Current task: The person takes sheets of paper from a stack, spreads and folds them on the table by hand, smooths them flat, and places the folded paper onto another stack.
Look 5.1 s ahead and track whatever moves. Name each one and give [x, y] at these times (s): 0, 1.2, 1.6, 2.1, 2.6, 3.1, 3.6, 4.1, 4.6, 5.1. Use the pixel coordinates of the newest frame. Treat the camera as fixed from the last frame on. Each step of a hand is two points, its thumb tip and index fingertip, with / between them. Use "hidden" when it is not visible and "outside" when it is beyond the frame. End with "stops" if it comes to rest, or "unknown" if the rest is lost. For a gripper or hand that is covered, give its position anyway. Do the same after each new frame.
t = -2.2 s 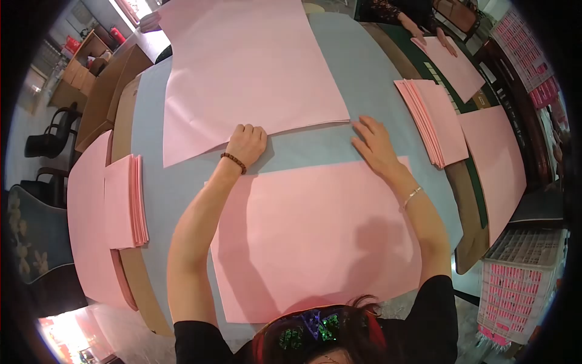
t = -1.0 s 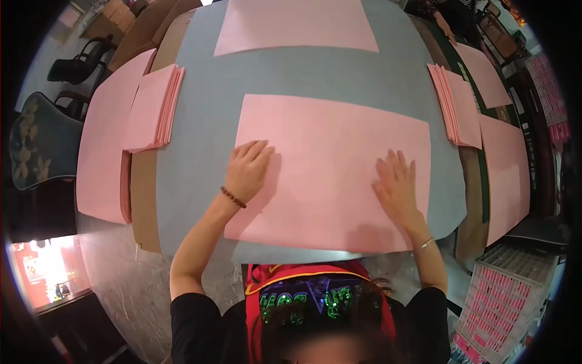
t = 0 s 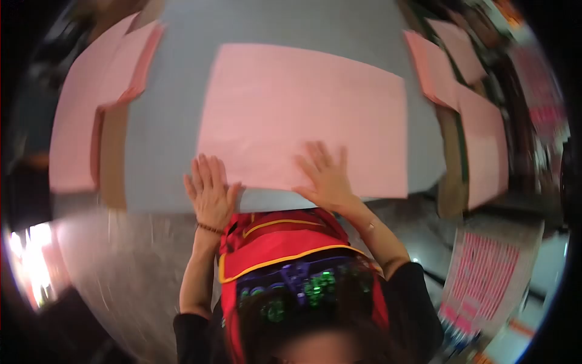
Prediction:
pink paper sheet: [307, 121] [311, 126] [309, 124] [310, 123] [313, 119] [326, 112] [298, 107] [296, 111] [299, 115] [296, 118]
right hand: [297, 188]/[298, 156] [399, 194]/[391, 195] [401, 195]/[396, 193] [396, 192]/[396, 181] [406, 184]/[400, 167] [355, 118]/[356, 87] [334, 167]/[329, 140] [352, 170]/[352, 147] [356, 173]/[358, 150] [337, 190]/[338, 172]

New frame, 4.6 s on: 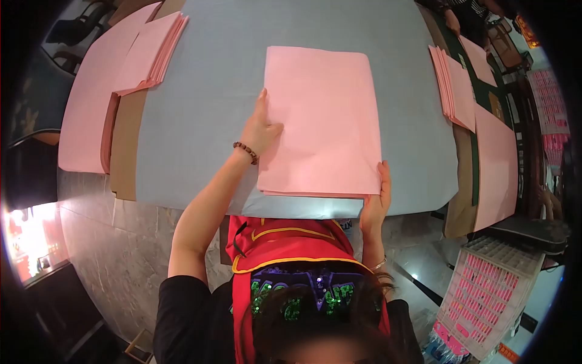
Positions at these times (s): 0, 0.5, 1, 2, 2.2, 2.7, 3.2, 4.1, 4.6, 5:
pink paper sheet: [320, 123] [317, 125] [316, 125] [319, 127] [323, 125] [382, 119] [376, 126] [323, 115] [327, 116] [360, 95]
left hand: [282, 124]/[262, 90] [277, 114]/[265, 92] [266, 108]/[267, 92] [294, 166]/[305, 139] [331, 181]/[341, 153] [289, 86]/[274, 58] [284, 78]/[284, 73] [199, 107]/[208, 87] [338, 43]/[326, 29] [349, 26]/[345, 25]
right hand: [372, 187]/[376, 164] [351, 202]/[355, 184] [345, 200]/[348, 184] [354, 198]/[360, 175] [351, 197]/[359, 177] [470, 147]/[469, 137] [458, 160]/[456, 155] [428, 130]/[434, 128] [419, 125]/[414, 120] [447, 107]/[444, 100]

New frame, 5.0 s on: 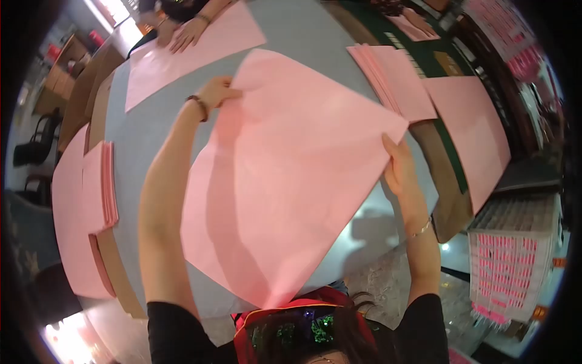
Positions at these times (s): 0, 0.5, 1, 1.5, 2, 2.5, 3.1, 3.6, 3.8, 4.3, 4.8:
pink paper sheet: [282, 173] outside [236, 281] [242, 251] [251, 232] [249, 239] [250, 211] [246, 195] [246, 191] [247, 185] [243, 185]

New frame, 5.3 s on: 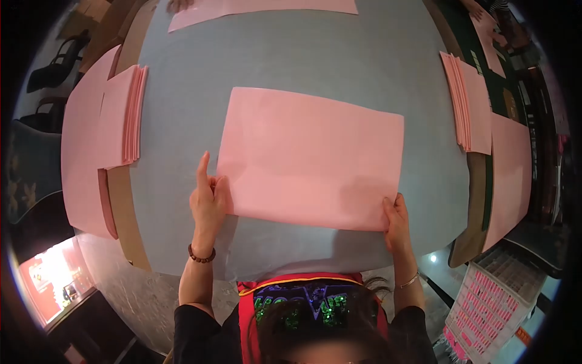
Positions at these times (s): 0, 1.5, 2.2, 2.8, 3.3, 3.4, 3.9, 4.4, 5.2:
pink paper sheet: [311, 157] [329, 161] [365, 164] [367, 164] [365, 164] [363, 163] [360, 162] stops
left hand: [223, 179]/[206, 153] [244, 164]/[247, 147] [406, 119]/[405, 121] [402, 119]/[400, 116] stops
right hand: [387, 199]/[383, 192] [388, 218]/[388, 212] [389, 221]/[392, 215] [396, 222]/[402, 210] [389, 232]/[401, 215] [388, 231]/[399, 214] [384, 230]/[391, 219] [387, 227]/[391, 219] [388, 227]/[396, 214]

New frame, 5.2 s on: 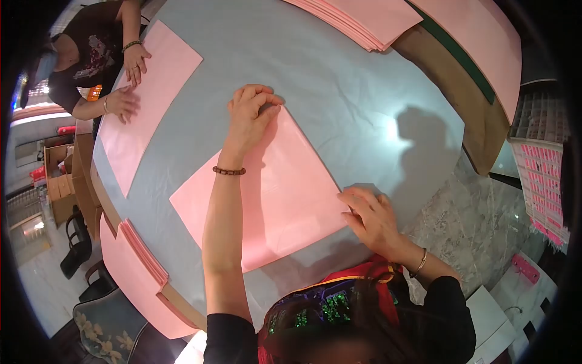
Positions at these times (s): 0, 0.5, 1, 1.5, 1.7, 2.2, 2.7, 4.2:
left hand: [277, 108]/[279, 104] [272, 120]/[273, 113] [272, 117]/[274, 103] [274, 107]/[280, 104] [274, 108]/[276, 104] [275, 108]/[271, 93] [278, 109]/[269, 92] [280, 108]/[259, 75]
right hand: [347, 214]/[341, 200] [348, 219]/[343, 203] [349, 214]/[346, 202] [346, 217]/[341, 204] [346, 216]/[340, 205] [347, 217]/[342, 202] [348, 220]/[343, 207] [342, 220]/[331, 211]

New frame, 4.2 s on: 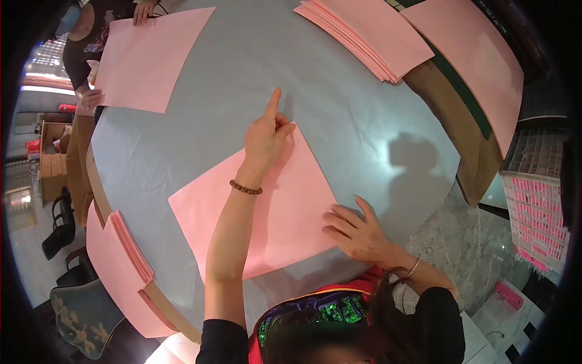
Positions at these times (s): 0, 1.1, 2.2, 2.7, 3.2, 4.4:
left hand: [293, 125]/[277, 90] [320, 193]/[305, 159] [310, 243]/[278, 216] [260, 260]/[231, 249] [302, 249]/[278, 227] unknown
right hand: [339, 237]/[329, 228] [300, 254]/[292, 223] [304, 242]/[291, 216] [300, 248]/[287, 221] [302, 247]/[289, 220] [314, 208]/[320, 171]

